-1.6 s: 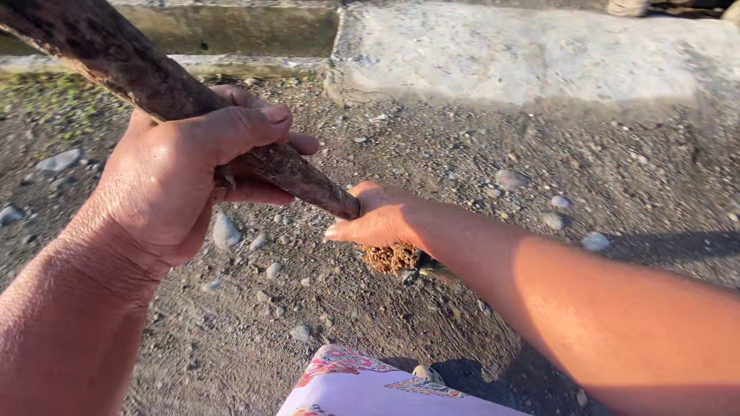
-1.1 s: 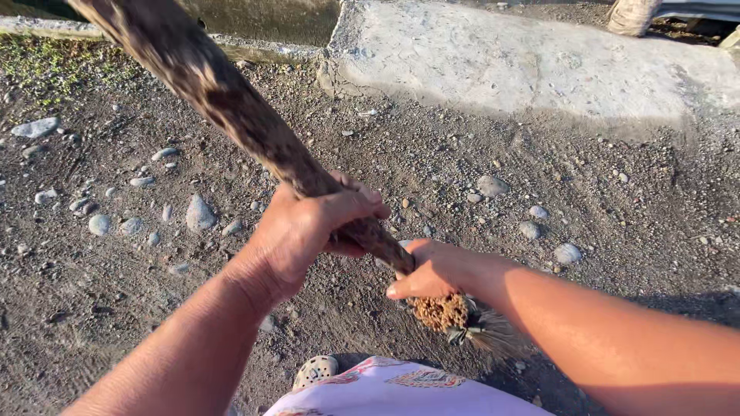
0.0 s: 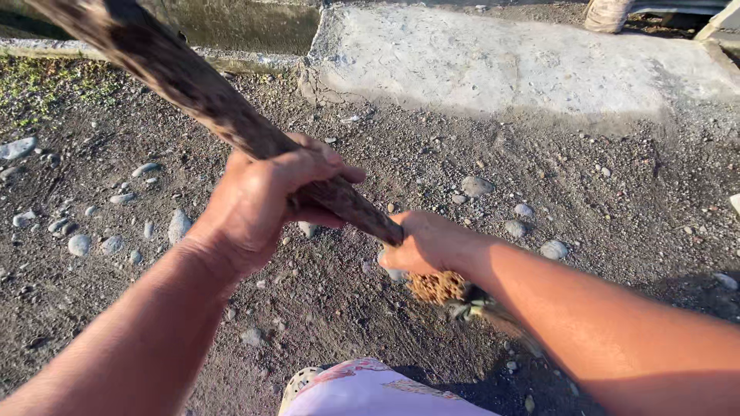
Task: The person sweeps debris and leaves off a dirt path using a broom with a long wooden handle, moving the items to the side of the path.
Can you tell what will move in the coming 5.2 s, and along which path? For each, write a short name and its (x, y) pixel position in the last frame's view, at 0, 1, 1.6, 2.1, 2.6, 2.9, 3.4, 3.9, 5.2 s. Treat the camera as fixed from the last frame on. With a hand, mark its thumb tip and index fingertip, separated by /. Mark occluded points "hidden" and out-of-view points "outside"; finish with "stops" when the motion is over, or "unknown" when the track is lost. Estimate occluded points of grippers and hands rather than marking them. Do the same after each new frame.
broom with a long wooden handle: (347, 203) (391, 175) (415, 211) (365, 164) (436, 213) (472, 161) (536, 238) (585, 166) outside
left hand: (328, 163)/(344, 170) (386, 135)/(394, 140) (430, 182)/(435, 185) (381, 135)/(366, 135) (476, 216)/(473, 215) (513, 121)/(506, 128) (636, 257)/(626, 254) (683, 125)/(666, 134) outside
right hand: (382, 263)/(395, 260) (421, 241)/(416, 233) (424, 266)/(450, 271) (378, 212)/(401, 212) (454, 288)/(473, 282) (476, 218)/(492, 214) (552, 302)/(550, 285) (557, 220)/(560, 220) outside

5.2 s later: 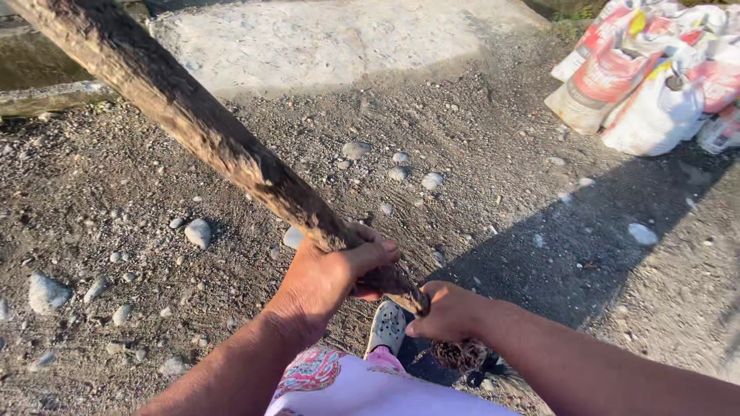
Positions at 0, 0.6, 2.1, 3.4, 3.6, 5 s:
broom with a long wooden handle: (379, 275) (261, 244) outside outside outside hidden
left hand: (389, 243)/(387, 250) (272, 199)/(266, 229) outside unknown
right hand: (405, 328)/(418, 307) (291, 301)/(312, 283) outside/(448, 411) outside outside outside

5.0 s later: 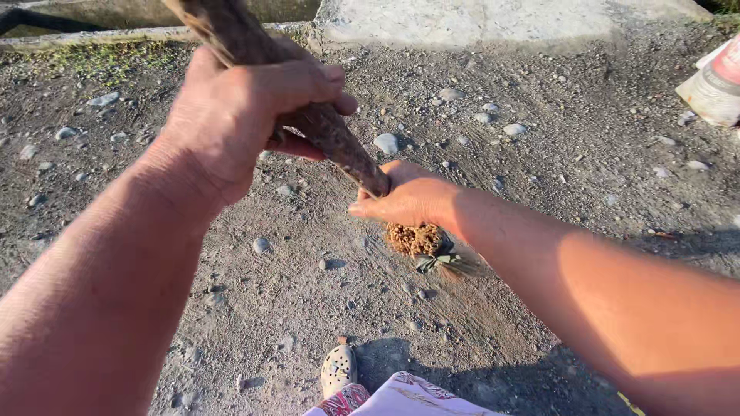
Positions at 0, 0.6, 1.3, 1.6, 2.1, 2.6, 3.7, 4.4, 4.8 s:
broom with a long wooden handle: (335, 141) (373, 206) (295, 296) (150, 326) outside outside outside outside outside
left hand: (330, 87)/(339, 89) (374, 154)/(380, 161) (277, 288)/(286, 294) outside/(58, 307) outside outside unknown
right hand: (360, 218)/(374, 218) (409, 280)/(407, 276) (349, 372)/(351, 362) (245, 393)/(252, 369) outside outside outside outside outside

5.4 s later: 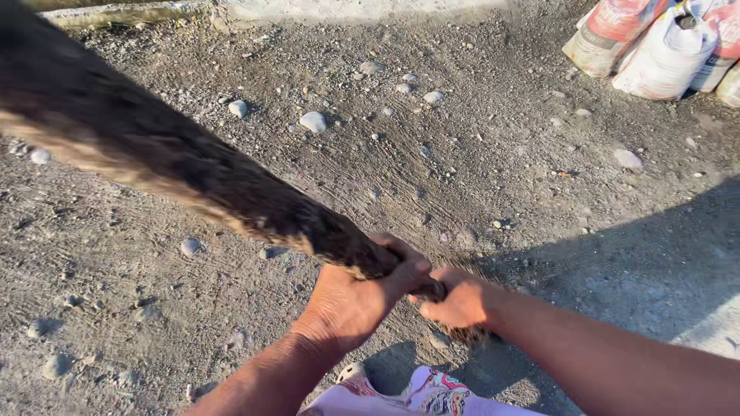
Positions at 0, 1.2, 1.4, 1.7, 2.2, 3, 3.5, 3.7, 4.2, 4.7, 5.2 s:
broom with a long wooden handle: (370, 259) (462, 4) (458, 1) (475, 51) outside outside outside outside outside outside outside
left hand: (424, 265)/(418, 266) outside outside outside/(505, 10) outside outside outside outside outside outside outside
right hand: (421, 307)/(425, 303) (471, 93)/(457, 94) (453, 69)/(441, 67) (491, 108)/(485, 108) (438, 19)/(432, 20) outside outside outside outside outside outside

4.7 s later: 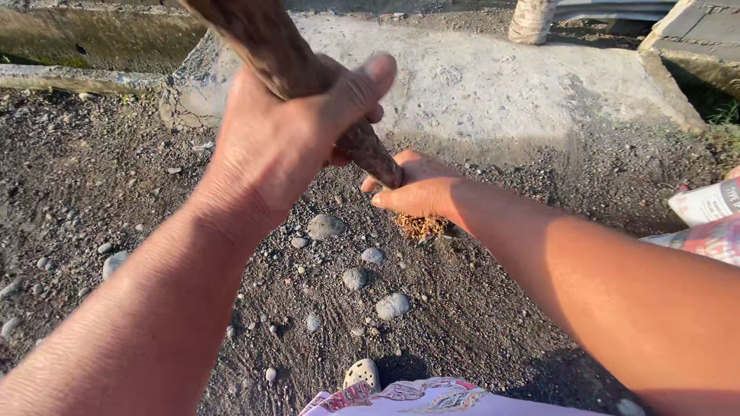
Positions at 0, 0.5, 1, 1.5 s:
broom with a long wooden handle: (358, 141) (440, 124) (500, 75) outside
left hand: (382, 82)/(364, 104) (467, 47)/(456, 71) (559, 21)/(541, 31) outside
right hand: (377, 208)/(370, 194) (458, 210)/(443, 206) (481, 139)/(481, 139) (489, 75)/(480, 68)

